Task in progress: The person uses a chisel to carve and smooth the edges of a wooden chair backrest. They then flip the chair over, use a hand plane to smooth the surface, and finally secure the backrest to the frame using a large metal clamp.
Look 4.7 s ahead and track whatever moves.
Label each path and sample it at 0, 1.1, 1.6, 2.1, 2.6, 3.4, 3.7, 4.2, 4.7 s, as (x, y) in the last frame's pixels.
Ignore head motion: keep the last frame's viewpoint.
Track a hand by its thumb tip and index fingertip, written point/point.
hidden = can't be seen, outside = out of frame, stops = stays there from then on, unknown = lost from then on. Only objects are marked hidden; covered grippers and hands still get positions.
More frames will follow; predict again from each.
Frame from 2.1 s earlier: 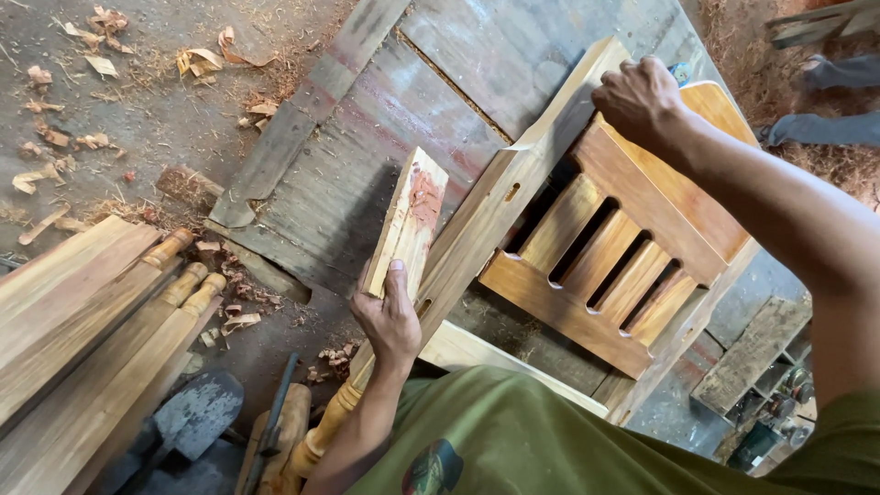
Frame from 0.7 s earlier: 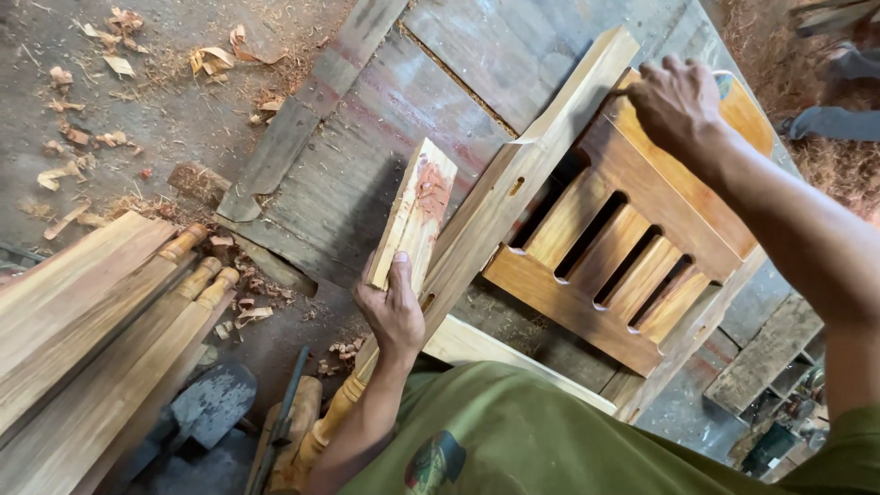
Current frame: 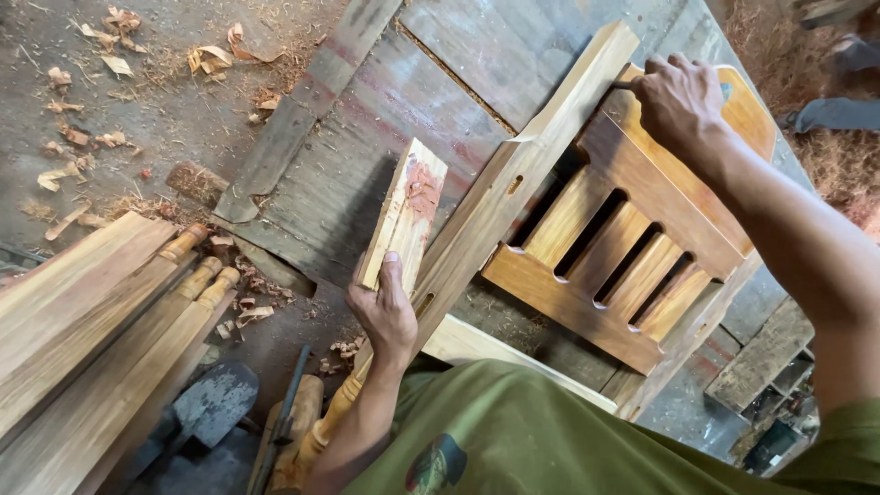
small wooden board with reddish putty: (406, 214) (417, 213) (454, 213) (470, 219) (489, 201) (440, 197) (431, 199) (429, 196) (422, 194)
chisel with blue and black handle: (660, 83) (667, 63) (528, 191) (546, 190) (564, 180) (672, 77) (661, 76) (662, 80) (672, 57)
left hand: (391, 258)/(393, 294) (402, 260)/(409, 253) (432, 271)/(433, 258) (439, 275)/(434, 261) (462, 270)/(451, 255) (425, 251)/(416, 262) (417, 248)/(418, 265) (413, 245)/(416, 279) (405, 241)/(413, 268)
right hand: (658, 88)/(657, 73) (663, 72)/(645, 82) (539, 201)/(521, 199) (554, 194)/(544, 203) (572, 188)/(560, 192) (667, 80)/(658, 80) (676, 75)/(680, 84) (664, 87)/(658, 98) (649, 63)/(660, 76)

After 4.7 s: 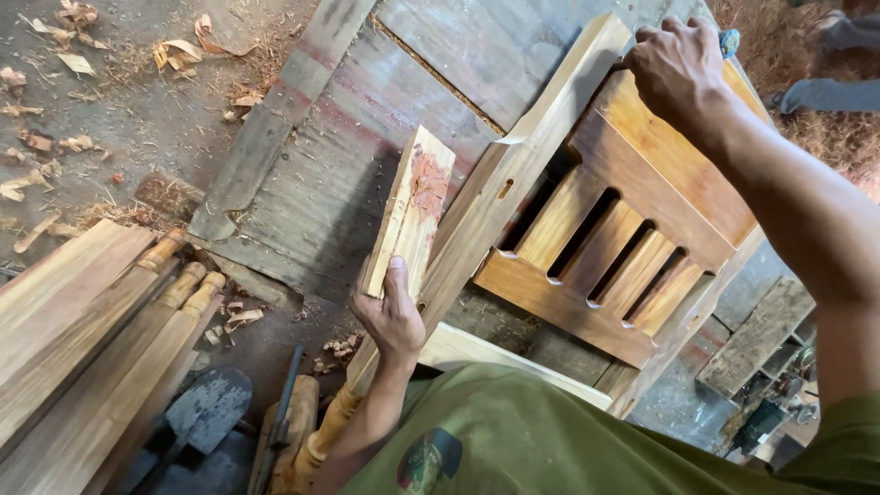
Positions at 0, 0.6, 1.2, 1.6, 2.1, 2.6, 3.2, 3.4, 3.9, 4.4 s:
small wooden board with reddish putty: (411, 210) (400, 213) (395, 221) (405, 215) (400, 217) (395, 215) (393, 220) (396, 216) (390, 221) (389, 233)
chisel with blue and black handle: (667, 54) (681, 41) (688, 34) (671, 55) (644, 88) (651, 75) (655, 79) (647, 89) (657, 91) (632, 114)
left hand: (394, 262)/(405, 287) (384, 264)/(382, 263) (382, 274)/(379, 260) (388, 268)/(379, 263) (384, 269)/(386, 264) (380, 269)/(371, 265) (379, 272)/(378, 259) (383, 271)/(371, 264) (379, 279)/(363, 267) (374, 285)/(372, 271)
right hand: (643, 60)/(654, 72) (658, 45)/(664, 59) (654, 60)/(657, 49) (652, 67)/(664, 58) (645, 93)/(636, 84) (651, 86)/(646, 74) (655, 86)/(654, 77) (648, 85)/(641, 66) (668, 90)/(663, 73) (622, 117)/(619, 124)

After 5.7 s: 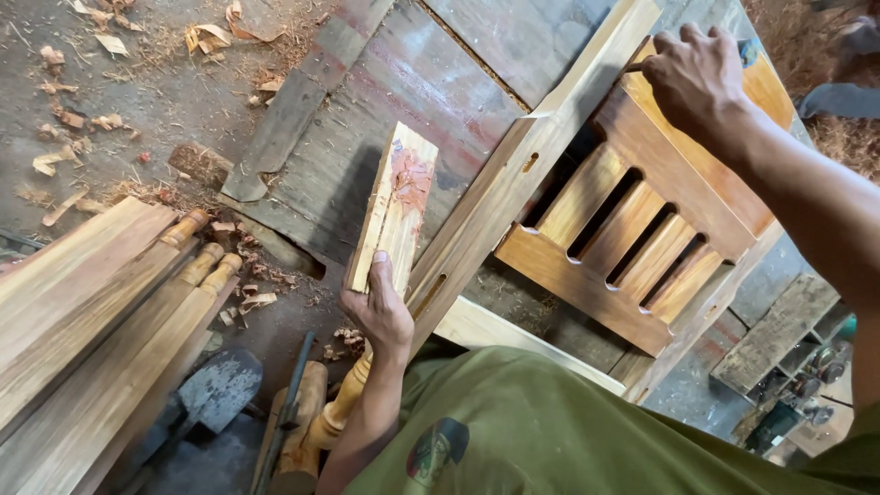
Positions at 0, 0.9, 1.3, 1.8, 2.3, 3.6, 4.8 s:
small wooden board with reddish putty: (393, 206) (398, 222) (381, 244) (497, 334) (656, 451) outside outside
chisel with blue and black handle: (674, 62) (629, 136) (643, 239) (581, 361) (686, 477) outside outside
left hand: (384, 265)/(361, 259) (382, 273)/(379, 257) (361, 295)/(379, 309) (469, 371)/(451, 344) (629, 491)/(618, 459) outside outside/(697, 489)
right hand: (672, 67)/(663, 52) (623, 132)/(614, 136) (629, 240)/(633, 229) (572, 366)/(577, 349) (679, 477)/(688, 467) outside outside

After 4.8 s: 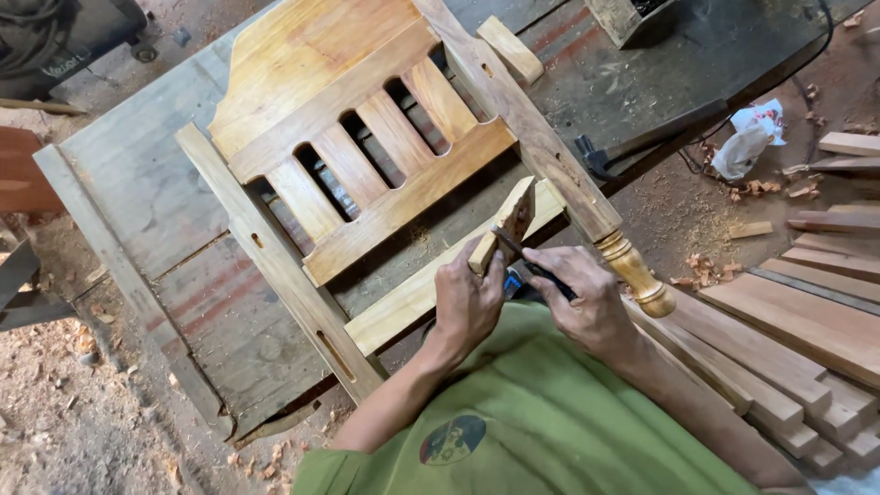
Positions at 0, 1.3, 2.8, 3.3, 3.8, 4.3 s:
small wooden board with reddish putty: (505, 224) (641, 165) (704, 72) (743, 18) outside outside
chisel with blue and black handle: (539, 269) (745, 225) (786, 137) (840, 70) (793, 22) (800, 8)
left hand: (498, 254)/(497, 235) (583, 211)/(576, 216) (673, 116)/(663, 130) (721, 45)/(719, 60) (754, 22)/(707, 42) (700, 186)/(688, 195)
right hand: (530, 279)/(524, 256) (742, 229)/(732, 210) (781, 144)/(779, 130) (839, 56)/(834, 54) (799, 25)/(791, 14) (795, 19)/outside

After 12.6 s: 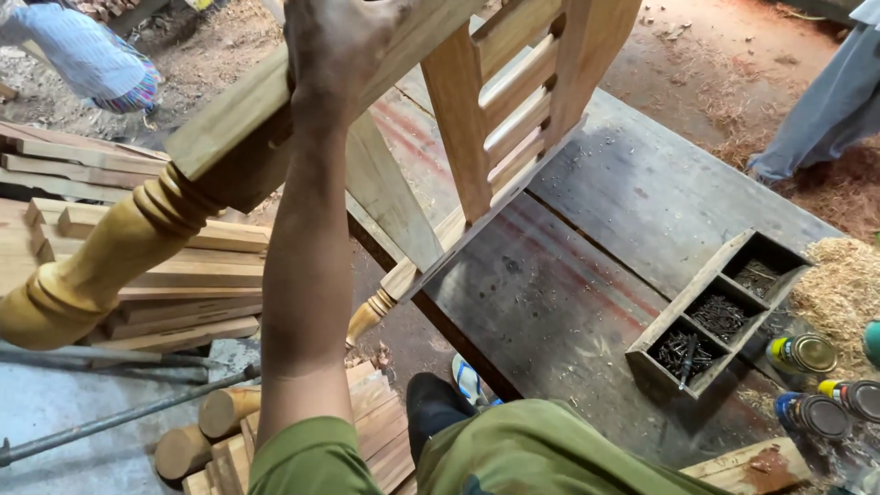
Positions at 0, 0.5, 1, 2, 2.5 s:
wooden chair back frame with slats and turned legs: (518, 89) (526, 98) (548, 98) (516, 75) (445, 148)
claw hammer with wooden handle: hidden hidden hidden (630, 299) (663, 69)
left hand: (404, 4)/outside outside (348, 37)/(328, 20) (457, 112)/(417, 112) (398, 183)/(383, 175)

